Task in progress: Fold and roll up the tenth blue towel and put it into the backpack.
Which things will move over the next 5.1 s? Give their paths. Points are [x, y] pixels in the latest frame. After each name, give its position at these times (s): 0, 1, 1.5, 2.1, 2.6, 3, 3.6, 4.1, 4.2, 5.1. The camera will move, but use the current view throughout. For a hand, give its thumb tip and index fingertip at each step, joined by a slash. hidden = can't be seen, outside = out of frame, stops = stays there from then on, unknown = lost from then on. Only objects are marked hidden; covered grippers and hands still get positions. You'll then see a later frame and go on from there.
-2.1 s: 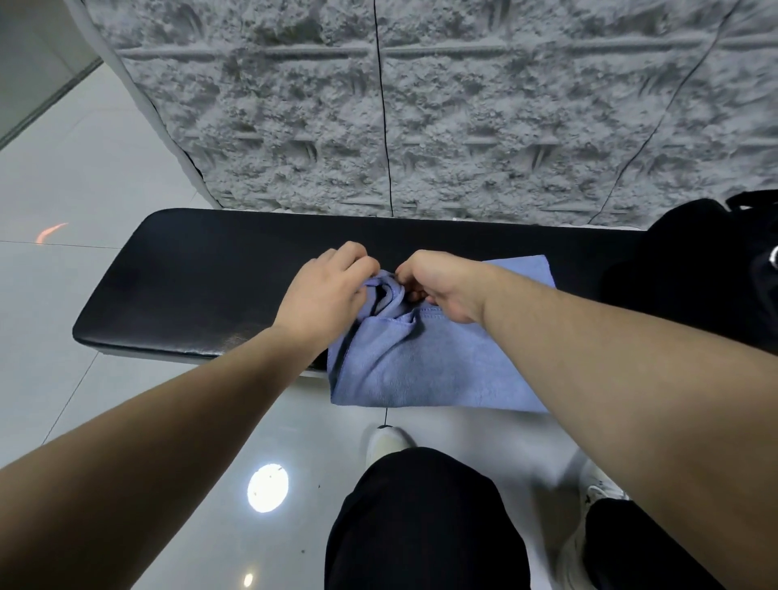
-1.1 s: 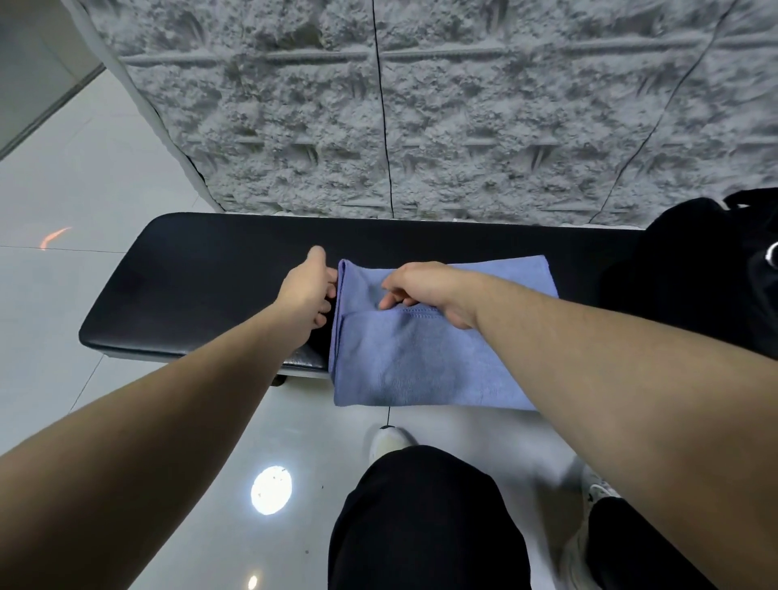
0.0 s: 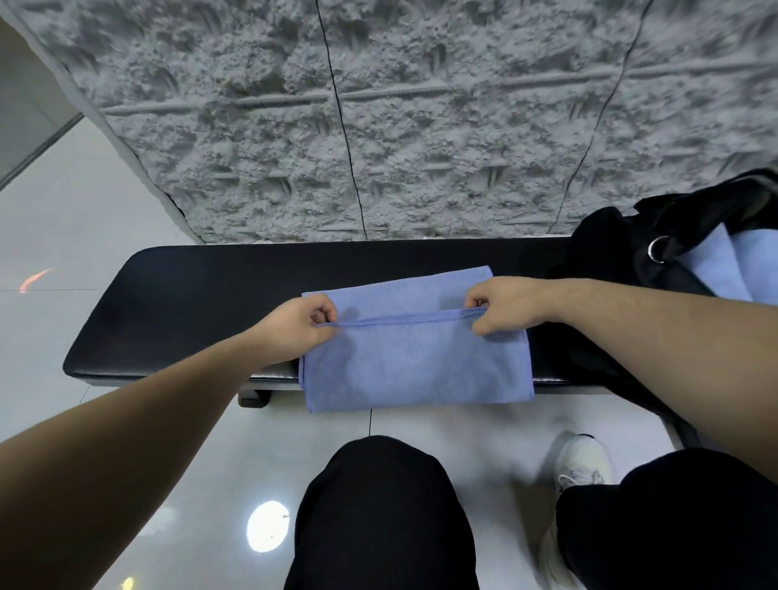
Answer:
blue towel: [416, 343] [403, 331] [409, 336] [424, 315] [431, 308] [425, 307] [424, 302] [426, 300] stops
left hand: [334, 330]/[332, 326] [313, 305]/[301, 311] [338, 271]/[334, 275] [424, 223]/[423, 217] [422, 315]/[421, 306] [429, 412]/[439, 382] [409, 374]/[417, 374] [383, 362]/[417, 349] [381, 363]/[412, 362] [386, 371]/[384, 369]
right hand: [474, 328]/[476, 321] [447, 283]/[439, 256] [449, 309]/[463, 307] [450, 307]/[473, 291] [470, 349]/[487, 331] [477, 376]/[484, 355] [467, 367]/[451, 363] [465, 355]/[451, 349] [463, 353]/[451, 353] [476, 354]/[461, 353]

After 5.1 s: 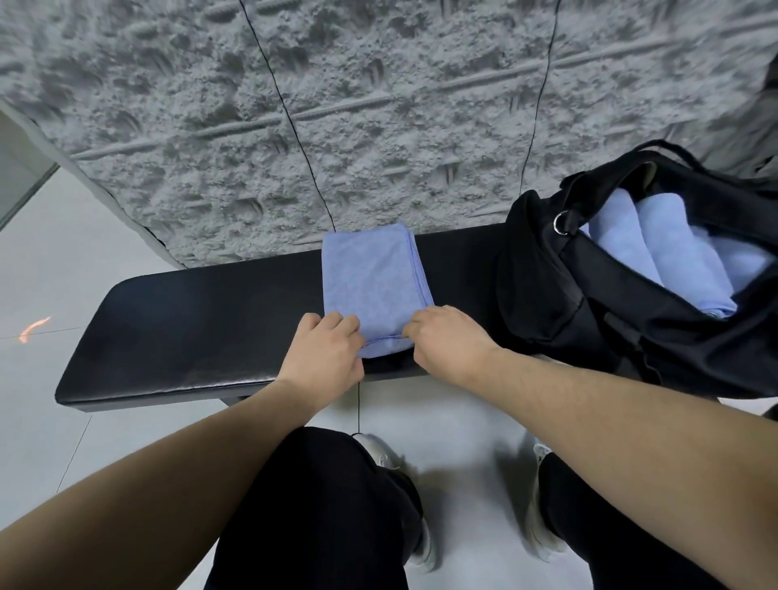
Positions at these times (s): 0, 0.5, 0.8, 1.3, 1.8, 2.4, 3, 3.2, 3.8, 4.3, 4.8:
blue towel: [374, 290] [376, 292] [375, 291] [375, 290] [379, 303] [378, 304] [378, 302] [380, 303] [380, 308] [380, 307] [381, 315]
left hand: [345, 363]/[344, 362] [355, 348]/[363, 339] [348, 343]/[363, 330] [347, 362]/[354, 352] [351, 354]/[364, 345] [346, 346]/[359, 341] [349, 367]/[358, 343] [354, 358]/[361, 335] [349, 347]/[359, 345] [348, 348]/[359, 340] [355, 363]/[360, 343]
right hand: [425, 337]/[414, 338] [430, 336]/[407, 326] [424, 322]/[406, 325] [436, 356]/[429, 348] [427, 345]/[422, 347] [422, 324]/[403, 324] [436, 363]/[424, 348] [416, 345]/[409, 333] [413, 333]/[397, 326] [418, 336]/[411, 343] [414, 344]/[400, 329]

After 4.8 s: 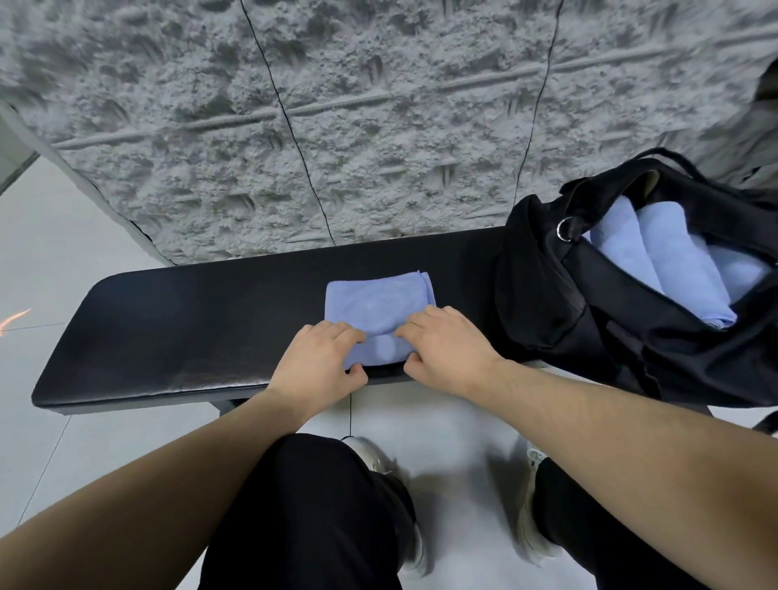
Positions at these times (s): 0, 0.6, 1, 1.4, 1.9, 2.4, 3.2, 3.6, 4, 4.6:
blue towel: [379, 319] [379, 323] [382, 323] [382, 326] [384, 329] [378, 327] [380, 347] [376, 345] [376, 337] [384, 335]
left hand: [351, 368]/[356, 347] [352, 346]/[359, 348] [352, 351]/[356, 349] [355, 366]/[361, 342] [357, 348]/[361, 345] [353, 341]/[360, 331] [350, 354]/[357, 344] [347, 343]/[352, 337] [350, 362]/[355, 327] [350, 356]/[365, 317]
right hand: [412, 349]/[398, 334] [422, 333]/[401, 331] [415, 363]/[407, 342] [409, 350]/[393, 328] [406, 339]/[400, 332] [410, 334]/[397, 328] [402, 346]/[399, 338] [409, 343]/[394, 338] [400, 349]/[382, 309] [398, 353]/[389, 318]

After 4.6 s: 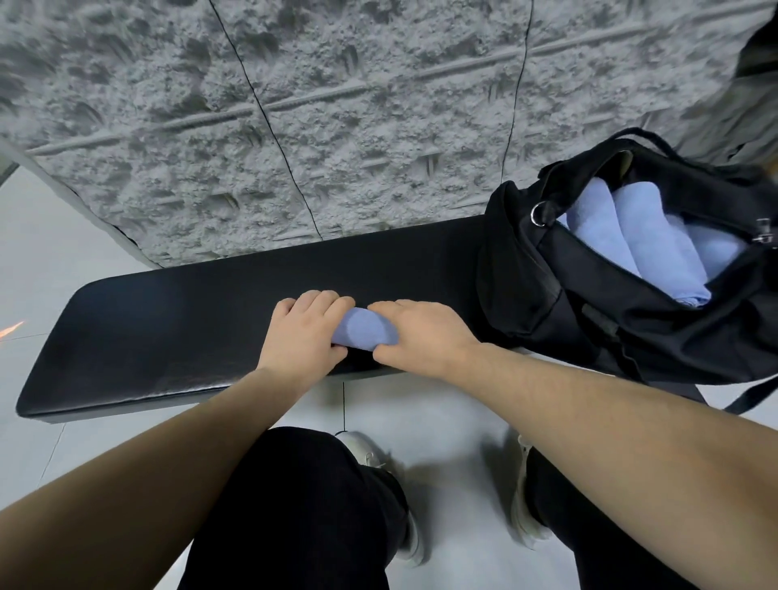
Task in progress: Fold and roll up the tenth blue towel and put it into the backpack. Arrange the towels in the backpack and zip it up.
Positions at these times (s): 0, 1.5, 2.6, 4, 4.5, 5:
blue towel: [365, 328] outside outside [534, 244] [509, 244] [509, 216]
black duffel bag: [632, 270] [632, 270] [632, 270] [434, 296] stops
left hand: [332, 351]/[345, 311] [730, 267]/[711, 257] [719, 245]/[718, 233] [460, 311]/[452, 274] [467, 314]/[462, 266] [402, 292]/[394, 277]
right hand: [378, 346]/[369, 311] outside [735, 208]/[744, 209] [471, 231]/[488, 200] [460, 274]/[468, 226] [412, 279]/[418, 227]

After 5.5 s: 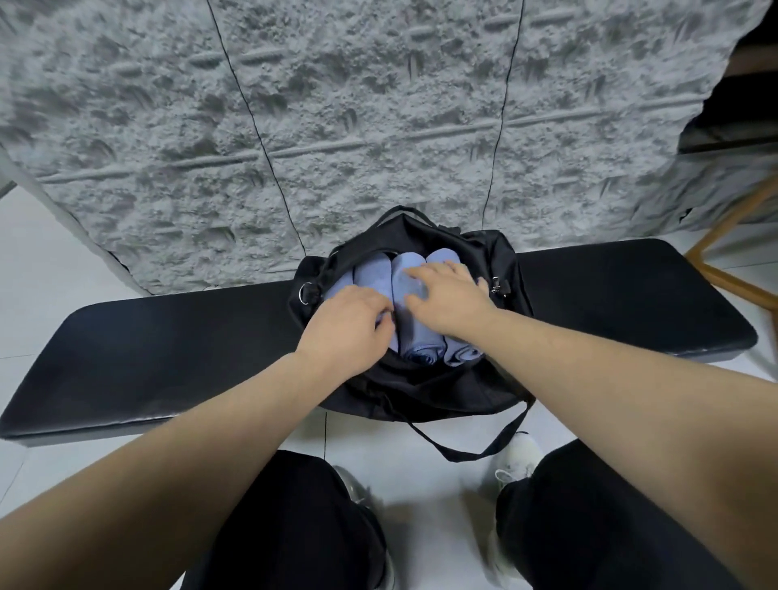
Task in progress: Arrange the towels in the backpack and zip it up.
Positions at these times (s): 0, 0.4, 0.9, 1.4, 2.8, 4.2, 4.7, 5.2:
black duffel bag: [411, 328] [417, 328] [419, 327] [415, 327] [430, 331] [422, 323] [431, 317] [432, 321]
left hand: [387, 309]/[385, 313] [401, 262]/[403, 231] [384, 231]/[384, 203] [454, 346]/[442, 343] [471, 341]/[457, 343] [514, 290]/[521, 269] [542, 255]/[542, 256] [518, 257]/[511, 256]
right hand: [408, 294]/[407, 266] [418, 284]/[417, 275] [414, 258]/[426, 225] [474, 275]/[449, 245] [510, 310]/[506, 299] [516, 285]/[522, 294] [549, 270]/[542, 256] [538, 262]/[529, 254]

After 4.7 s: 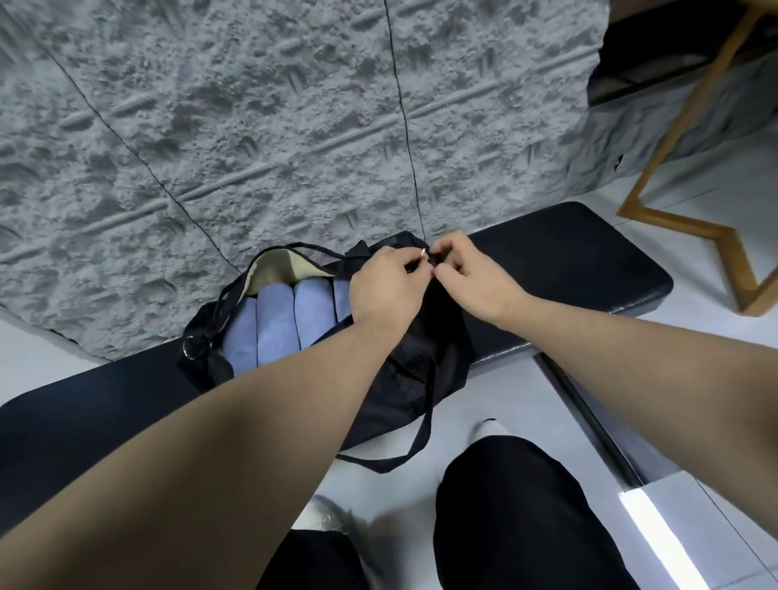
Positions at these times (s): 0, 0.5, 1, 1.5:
left hand: [425, 255]/[430, 254] [399, 263]/[398, 262] [321, 279]/[325, 280] [218, 299]/[233, 328]
right hand: [436, 268]/[429, 255] [423, 263]/[419, 255] [385, 291]/[381, 246] [365, 273]/[373, 272]

